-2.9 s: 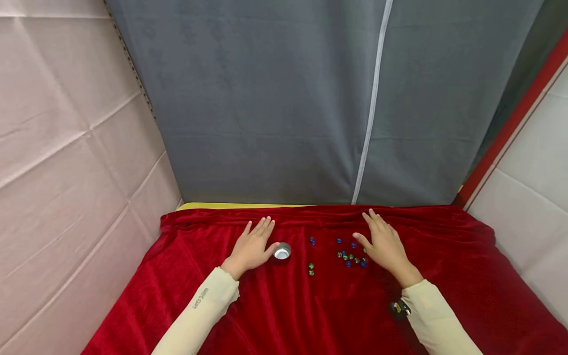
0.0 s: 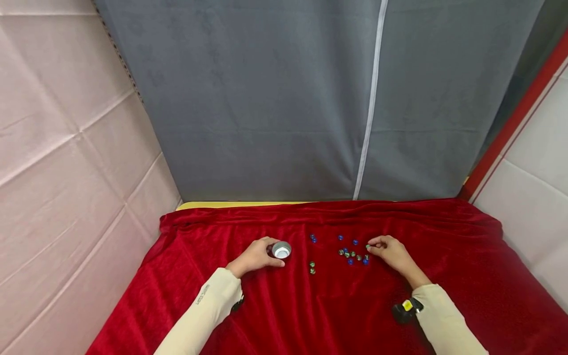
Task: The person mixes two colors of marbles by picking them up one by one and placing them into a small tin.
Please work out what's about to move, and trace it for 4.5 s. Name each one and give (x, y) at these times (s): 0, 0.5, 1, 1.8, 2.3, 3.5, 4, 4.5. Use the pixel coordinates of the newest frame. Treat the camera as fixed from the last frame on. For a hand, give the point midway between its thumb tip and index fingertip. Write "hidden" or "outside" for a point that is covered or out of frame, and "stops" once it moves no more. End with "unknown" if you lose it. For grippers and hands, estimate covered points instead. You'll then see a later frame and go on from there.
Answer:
green glass marble: (368, 247) (370, 244) (369, 239) (336, 231) (308, 239) hidden hidden hidden
right hand: (370, 249) (371, 245) (370, 239) (336, 230) (308, 240) (291, 249) (310, 242) (334, 231)

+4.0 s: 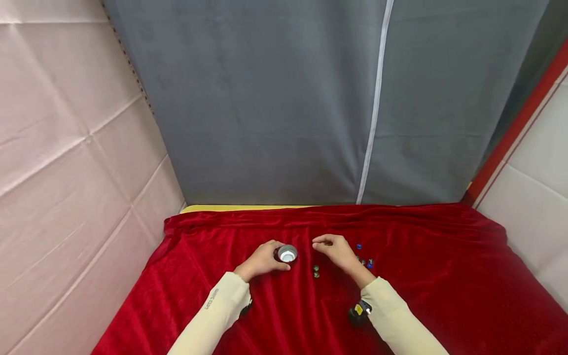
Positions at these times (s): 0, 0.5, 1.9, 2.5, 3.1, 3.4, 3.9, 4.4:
blue glass marble: (359, 247) (359, 247) (359, 247) (362, 245) (362, 245) (361, 244) (362, 241) (348, 233)
right hand: (314, 245) (338, 235) (359, 245) (361, 248) (362, 247) (361, 246) (361, 242) (349, 234)

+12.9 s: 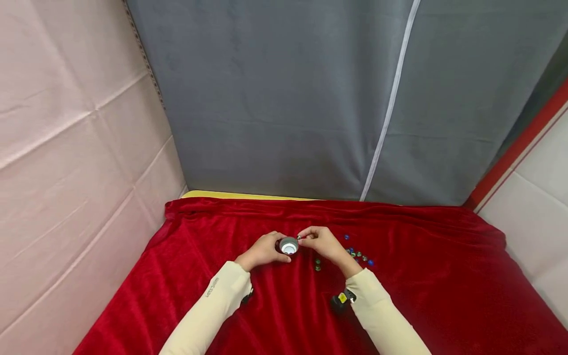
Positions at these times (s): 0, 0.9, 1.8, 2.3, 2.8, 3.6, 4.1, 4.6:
dark green glass marble: (299, 238) (289, 245) hidden hidden hidden hidden hidden hidden
right hand: (298, 242) (293, 243) (338, 238) (367, 243) (376, 254) (373, 261) stops

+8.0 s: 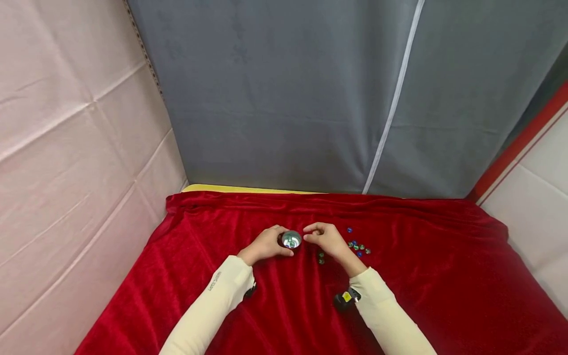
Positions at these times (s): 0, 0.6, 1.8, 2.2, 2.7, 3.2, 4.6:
right hand: (304, 236) (332, 232) (372, 245) (372, 248) (372, 252) (370, 254) (373, 242)

